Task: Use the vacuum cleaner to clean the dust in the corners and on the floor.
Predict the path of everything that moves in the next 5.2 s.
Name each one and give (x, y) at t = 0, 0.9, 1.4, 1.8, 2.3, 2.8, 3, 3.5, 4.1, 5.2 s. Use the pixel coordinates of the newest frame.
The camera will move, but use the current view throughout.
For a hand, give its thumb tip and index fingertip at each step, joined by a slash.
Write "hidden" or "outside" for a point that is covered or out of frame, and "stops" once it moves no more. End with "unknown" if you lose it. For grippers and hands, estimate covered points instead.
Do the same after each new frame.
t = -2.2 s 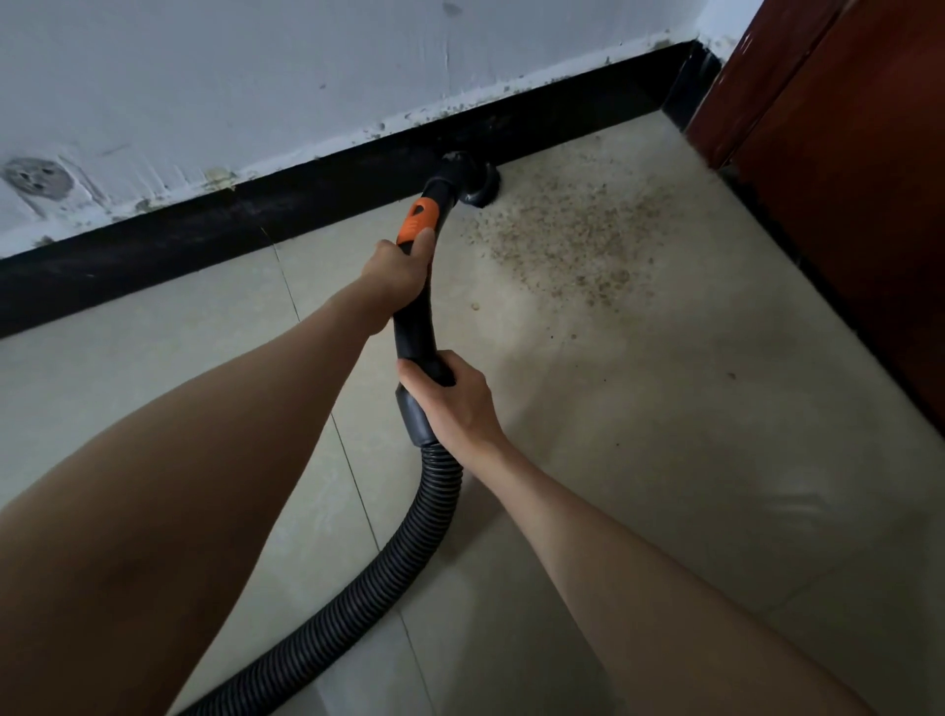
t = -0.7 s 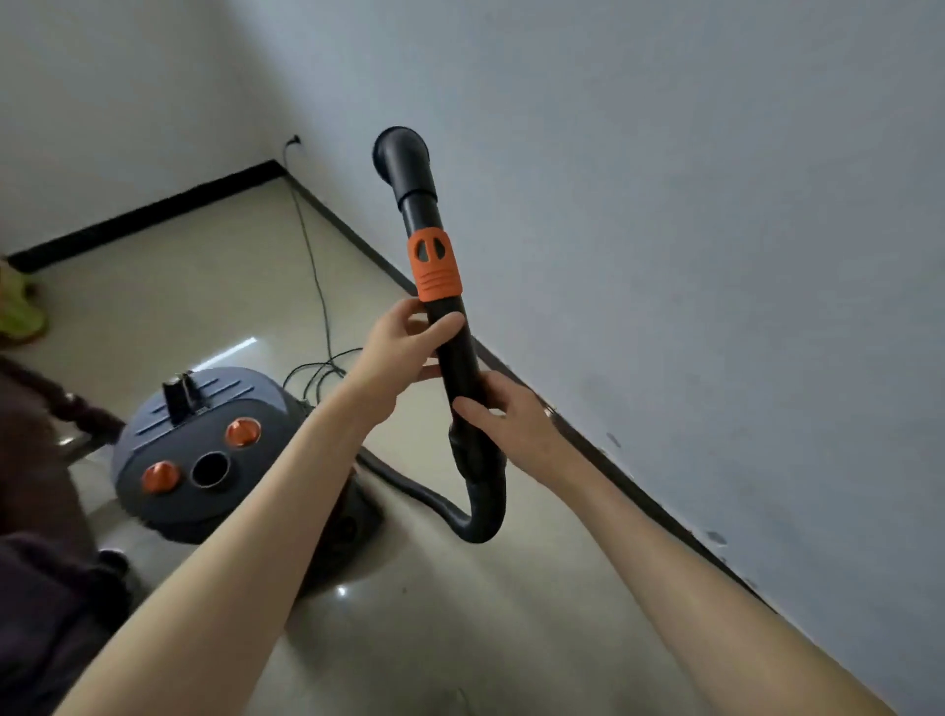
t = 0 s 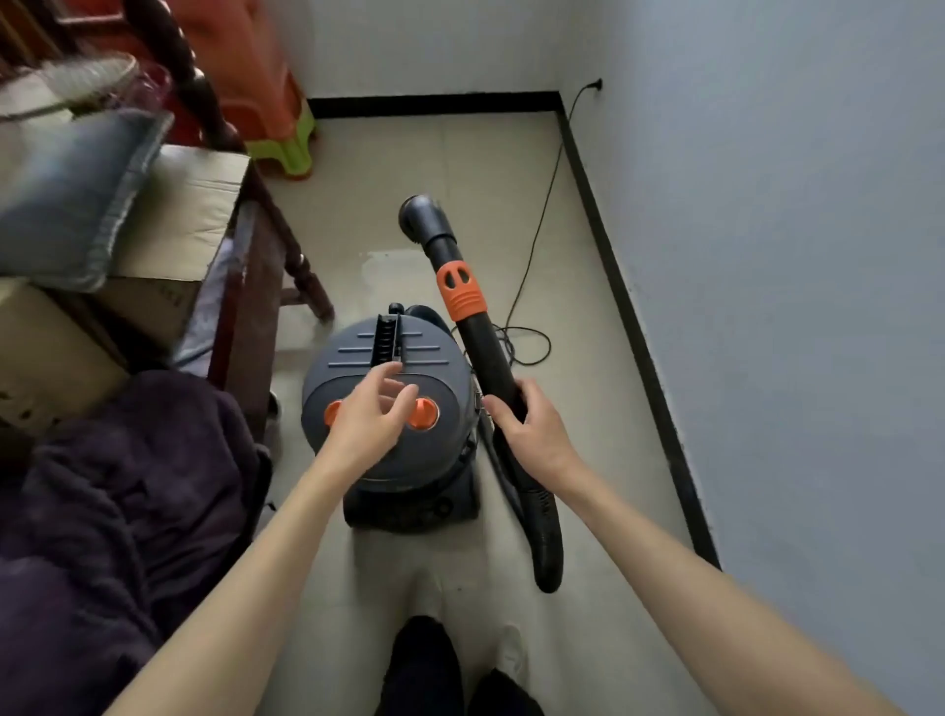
black vacuum hose with orange-collared handle and brush nozzle: (495, 376) (475, 371) (517, 441) (523, 542) (556, 642) outside outside outside outside outside
gray canister vacuum cleaner with orange knobs: (393, 409) (390, 412) (379, 480) (383, 556) (389, 606) (405, 561) (405, 561) (405, 561) (405, 561) hidden
left hand: (414, 382)/(402, 358) (395, 371)/(367, 350) (389, 449)/(355, 423) (392, 548)/(355, 516) (408, 630)/(371, 591) (532, 706)/(505, 634) outside outside outside outside
right hand: (482, 398)/(493, 391) (466, 379)/(471, 381) (509, 452)/(515, 454) (516, 559)/(524, 553) (545, 665)/(553, 649) outside outside outside outside outside

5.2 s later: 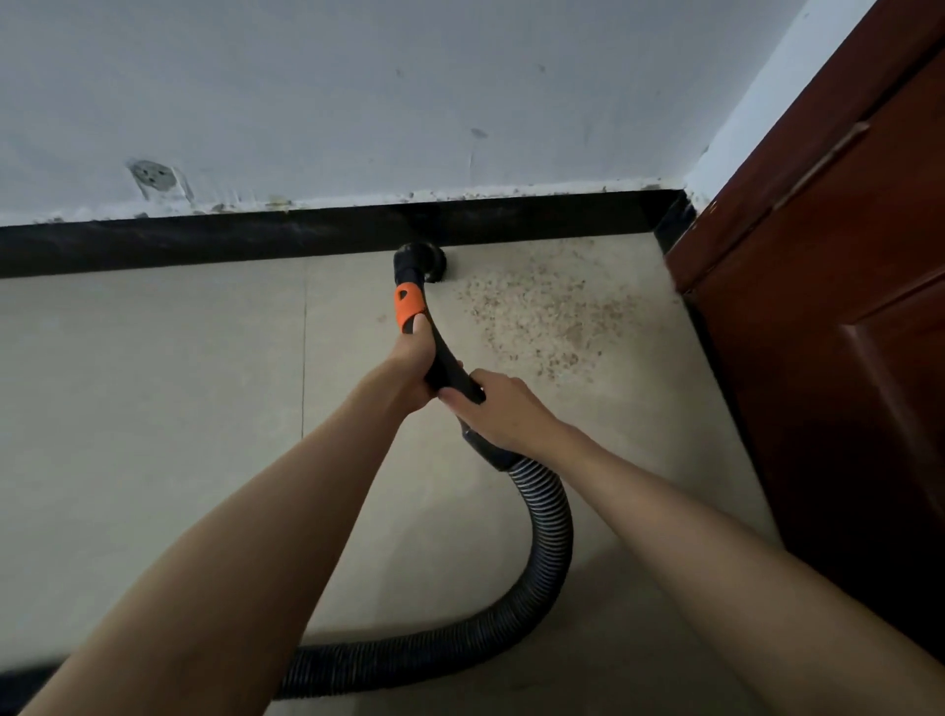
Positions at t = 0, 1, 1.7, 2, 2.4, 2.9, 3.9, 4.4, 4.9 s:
black vacuum hose with orange-collared handle and brush nozzle: (455, 384) (557, 382) (618, 360) (629, 351) (621, 382) (577, 374) (480, 400) (527, 384) (589, 373)
left hand: (427, 319)/(436, 346) (541, 310)/(533, 330) (621, 287)/(601, 306) (640, 282)/(621, 302) (634, 318)/(626, 335) (577, 295)/(573, 322) (457, 327)/(463, 358) (516, 313)/(507, 339) (588, 301)/(577, 332)
right hand: (435, 389)/(461, 409) (540, 385)/(557, 402) (606, 354)/(611, 375) (621, 344)/(623, 366) (610, 379)/(615, 398) (563, 374)/(573, 394) (466, 404)/(495, 441) (516, 385)/(535, 421) (581, 371)/(588, 403)

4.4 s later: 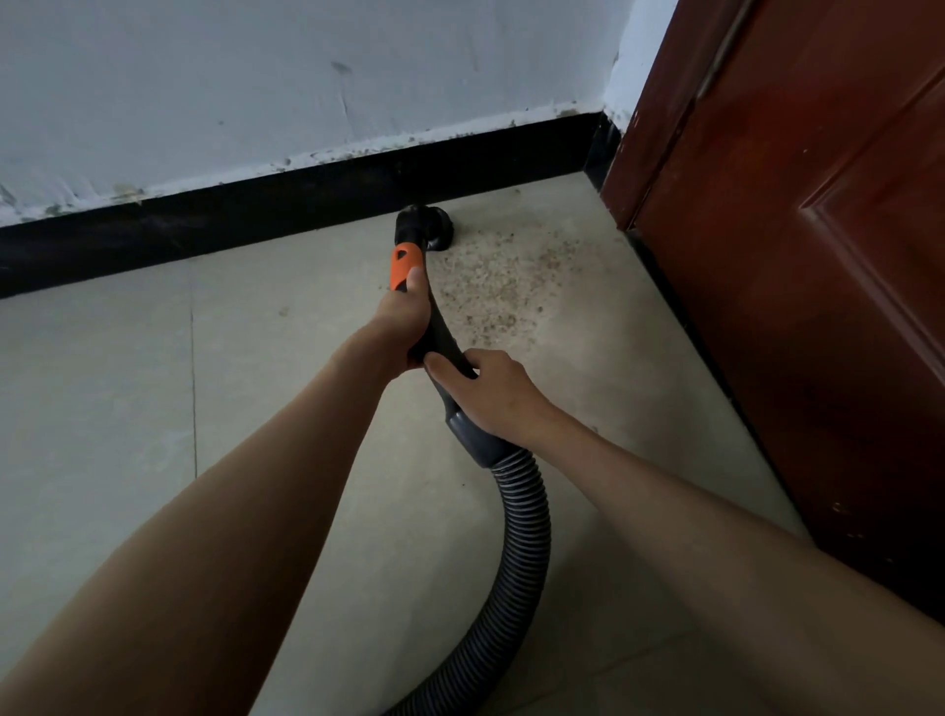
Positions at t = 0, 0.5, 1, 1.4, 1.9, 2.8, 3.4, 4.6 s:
black vacuum hose with orange-collared handle and brush nozzle: (446, 351) (520, 326) (579, 329) (550, 337) (393, 386) (441, 387) (569, 357) (369, 416)
left hand: (419, 269)/(423, 307) (505, 243)/(504, 285) (578, 241)/(576, 282) (543, 239)/(543, 280) (359, 285)/(372, 323) (406, 297)/(418, 337) (558, 262)/(537, 300) (326, 318)/(347, 355)
right hand: (425, 352)/(456, 391) (504, 323)/(521, 361) (563, 317)/(569, 352) (530, 324)/(543, 361) (362, 396)/(397, 435) (415, 391)/(444, 428) (553, 352)/(570, 392) (338, 430)/(381, 461)

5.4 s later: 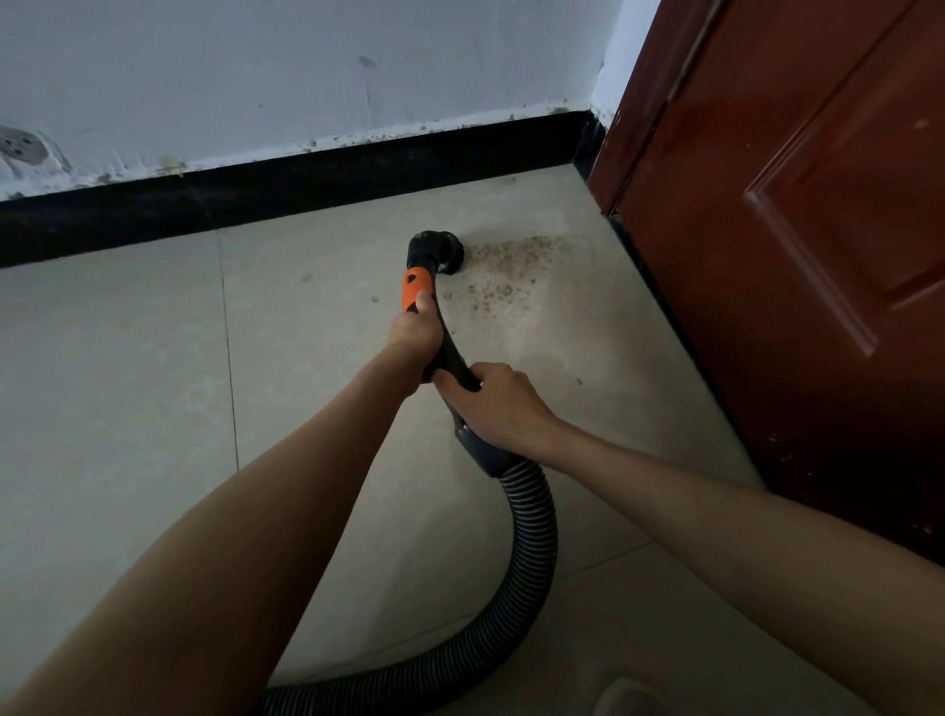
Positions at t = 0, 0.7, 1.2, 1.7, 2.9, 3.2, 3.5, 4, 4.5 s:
black vacuum hose with orange-collared handle and brush nozzle: (455, 366) (564, 336) (584, 325) (434, 380) (507, 383) (557, 366) (601, 345) (503, 316) (421, 445)
left hand: (423, 291)/(435, 327) (556, 257)/(547, 294) (584, 247)/(574, 284) (402, 299)/(411, 337) (483, 300)/(488, 341) (544, 283)/(548, 321) (598, 265)/(589, 305) (490, 240)/(484, 279) (384, 349)/(393, 391)
right hand: (433, 368)/(463, 405) (552, 330)/(567, 367) (571, 316)/(579, 349) (417, 387)/(451, 416) (490, 382)/(512, 419) (542, 359)/(557, 396) (591, 337)/(598, 374) (488, 316)/(508, 351) (405, 458)/(445, 490)

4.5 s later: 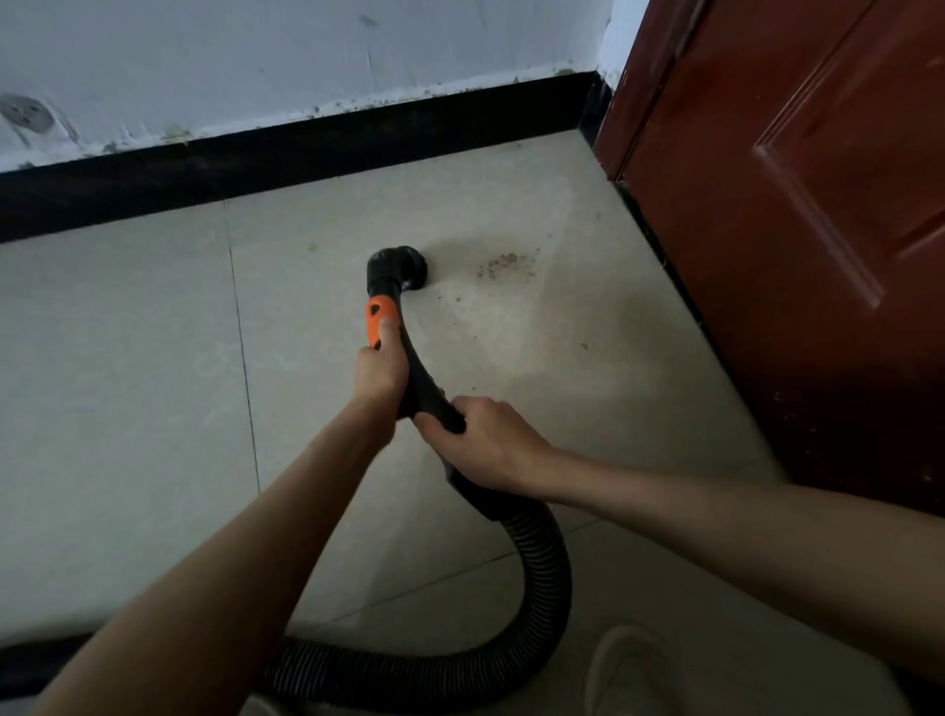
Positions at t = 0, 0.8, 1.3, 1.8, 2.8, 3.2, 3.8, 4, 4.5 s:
black vacuum hose with orange-collared handle and brush nozzle: (428, 402) (496, 403) (539, 392) (534, 322) (630, 381) (701, 448) (632, 466) (596, 455) (524, 434)
left hand: (391, 310)/(400, 353) (465, 308)/(463, 347) (517, 295)/(521, 339) (525, 231)/(510, 273) (651, 298)/(625, 333) (724, 371)/(710, 398) (630, 376)/(631, 408) (586, 362)/(589, 392) (511, 338)/(514, 362)
right hand: (414, 412)/(452, 442) (476, 404)/(506, 441) (523, 394)/(545, 435) (519, 319)/(536, 357) (613, 378)/(616, 415) (705, 426)/(656, 461) (627, 441)/(595, 502) (588, 425)/(571, 484) (514, 423)/(513, 481)

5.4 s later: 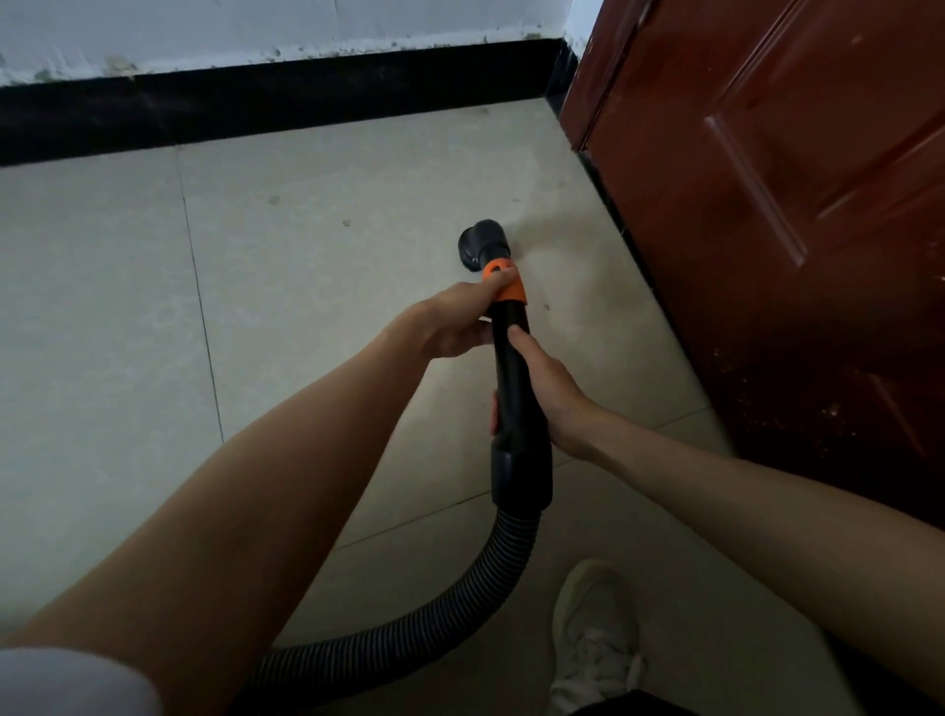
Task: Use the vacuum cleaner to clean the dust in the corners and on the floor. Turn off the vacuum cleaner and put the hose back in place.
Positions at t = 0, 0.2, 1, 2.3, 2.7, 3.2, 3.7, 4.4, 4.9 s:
black vacuum hose with orange-collared handle and brush nozzle: (514, 376) (496, 416) (496, 499) outside hidden hidden hidden hidden hidden
left hand: (514, 272)/(515, 304) (481, 310)/(486, 338) (466, 382)/(470, 398) outside unknown
right hand: (501, 333)/(487, 380) (481, 384)/(469, 423) (414, 329)/(429, 351) outside/(10, 71) unknown

